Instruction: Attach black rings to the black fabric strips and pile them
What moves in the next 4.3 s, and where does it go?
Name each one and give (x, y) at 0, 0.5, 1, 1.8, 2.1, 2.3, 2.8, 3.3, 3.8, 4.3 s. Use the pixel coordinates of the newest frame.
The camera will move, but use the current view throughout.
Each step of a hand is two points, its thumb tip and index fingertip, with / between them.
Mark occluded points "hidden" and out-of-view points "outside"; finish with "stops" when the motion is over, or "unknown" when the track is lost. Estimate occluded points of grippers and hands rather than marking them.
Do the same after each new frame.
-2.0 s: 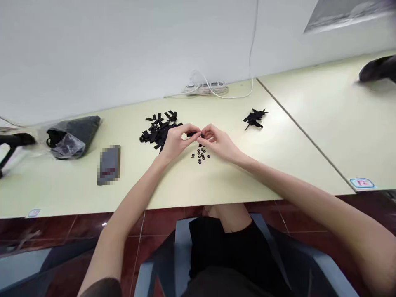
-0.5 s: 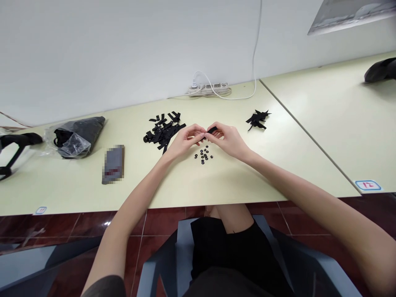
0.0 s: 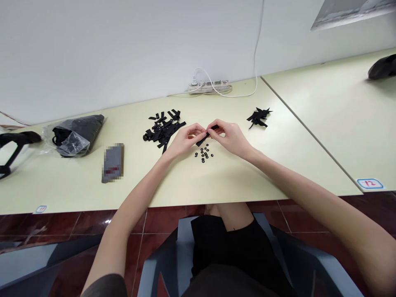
black fabric strip: (207, 135) (207, 133) (209, 135) (207, 136) (208, 136) (209, 137) (209, 137) (206, 138) (208, 142) (208, 145)
left hand: (209, 134)/(205, 137) (208, 133)/(204, 132) (210, 131)/(206, 137) (211, 135)/(207, 139) (211, 136)/(207, 139) (212, 137)/(207, 139) (211, 140)/(207, 140) (204, 142)/(201, 141) (209, 146)/(203, 145) (211, 146)/(207, 148)
right hand: (207, 130)/(208, 134) (208, 135)/(207, 135) (210, 134)/(208, 136) (207, 133)/(208, 139) (208, 133)/(210, 139) (209, 133)/(211, 139) (212, 132)/(214, 139) (211, 145)/(213, 152) (210, 147)/(210, 140) (211, 142)/(211, 146)

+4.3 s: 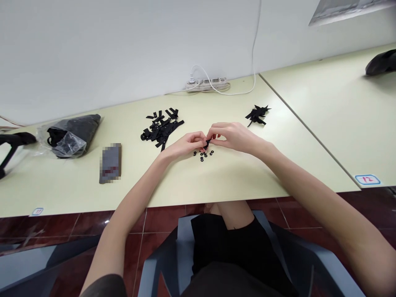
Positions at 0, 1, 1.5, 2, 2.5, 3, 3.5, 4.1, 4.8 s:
black fabric strip: (207, 143) (210, 137) (208, 142) (210, 136) (209, 136) (206, 129) (214, 125) (246, 114) (246, 115)
left hand: (210, 145)/(206, 146) (209, 138)/(208, 130) (210, 136)/(206, 142) (207, 131)/(207, 133) (208, 129)/(204, 134) (202, 123)/(199, 128) (198, 123)/(197, 129) (173, 127)/(174, 125) (169, 121)/(170, 121)
right hand: (210, 140)/(209, 144) (209, 135)/(208, 137) (203, 140)/(207, 142) (202, 134)/(212, 131) (201, 136)/(208, 132) (206, 128)/(210, 126) (212, 120)/(216, 125) (248, 111)/(247, 114) (248, 103)/(243, 107)

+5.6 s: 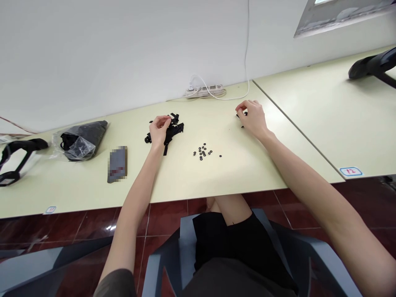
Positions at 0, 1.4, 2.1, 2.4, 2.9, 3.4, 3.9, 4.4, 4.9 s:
black fabric strip: (168, 124) (201, 137) (203, 127) (202, 132) stops
left hand: (171, 120)/(169, 119) (204, 129)/(201, 129) (197, 123)/(192, 123) (208, 134)/(206, 132) (207, 134)/(205, 135) stops
right hand: (240, 111)/(235, 113) (200, 136)/(203, 140) (203, 126)/(206, 131) (201, 133)/(208, 132) (202, 134)/(206, 133) (207, 133)/(210, 136) stops

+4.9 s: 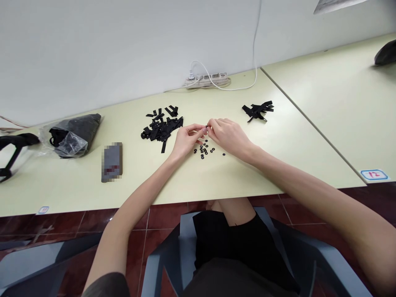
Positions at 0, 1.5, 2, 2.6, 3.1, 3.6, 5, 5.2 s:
black fabric strip: (207, 127) (207, 131) (208, 133) (206, 127) (207, 130) (209, 132) (209, 136) (206, 134)
right hand: (210, 127)/(210, 132) (213, 132)/(210, 137) (212, 132)/(211, 137) (214, 131)/(222, 139) (216, 140)/(217, 146) (213, 133)/(206, 134) (211, 137)/(208, 139) (208, 136)/(208, 139)

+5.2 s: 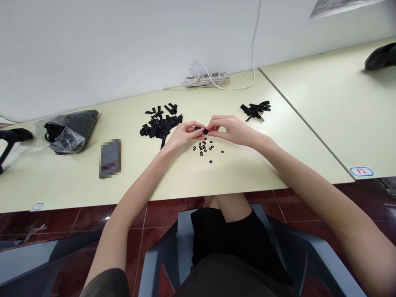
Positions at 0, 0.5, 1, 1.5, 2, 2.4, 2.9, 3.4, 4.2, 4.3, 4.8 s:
black fabric strip: (205, 131) (207, 128) (205, 128) (206, 127) (207, 125) (206, 124) (205, 119) (211, 112) (226, 109) (231, 112) (232, 114)
left hand: (209, 130)/(205, 129) (208, 129)/(207, 128) (208, 125)/(204, 124) (207, 121)/(210, 123) (213, 130)/(213, 131) (212, 127)/(210, 132) (203, 118)/(201, 126) (203, 117)/(203, 124) (183, 126)/(187, 124) stops
right hand: (207, 133)/(207, 136) (208, 132)/(213, 134) (209, 130)/(206, 130) (208, 125)/(209, 128) (209, 122)/(211, 125) (207, 122)/(211, 125) (207, 119)/(213, 120) (209, 112)/(214, 114) (227, 108)/(228, 110) (233, 111)/(232, 112) (235, 115)/(233, 115)

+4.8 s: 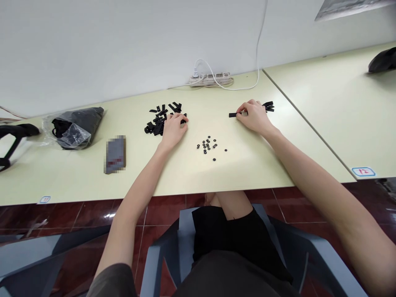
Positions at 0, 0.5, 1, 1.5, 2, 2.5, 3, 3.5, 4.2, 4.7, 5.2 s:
black fabric strip: (184, 120) (184, 121) (185, 121) (186, 121) (186, 121) (187, 124) (189, 126) (199, 128) (208, 132) (207, 124) (206, 125)
left hand: (185, 126)/(188, 124) (184, 126)/(188, 124) (184, 122)/(187, 120) (182, 121)/(186, 118) (181, 117)/(186, 117) (184, 118)/(185, 120) (186, 112)/(184, 117) (200, 116)/(196, 120) (210, 122)/(205, 125) (205, 115)/(199, 119) (211, 126)/(207, 126)
right hand: (238, 115)/(236, 115) (237, 111)/(235, 113) (233, 112)/(229, 113) (230, 114)/(227, 116) (227, 116)/(224, 120) (228, 118)/(223, 120) (226, 118)/(222, 121) (215, 123)/(214, 127) (202, 134)/(212, 138) (207, 126)/(211, 131) (208, 127)/(211, 131)

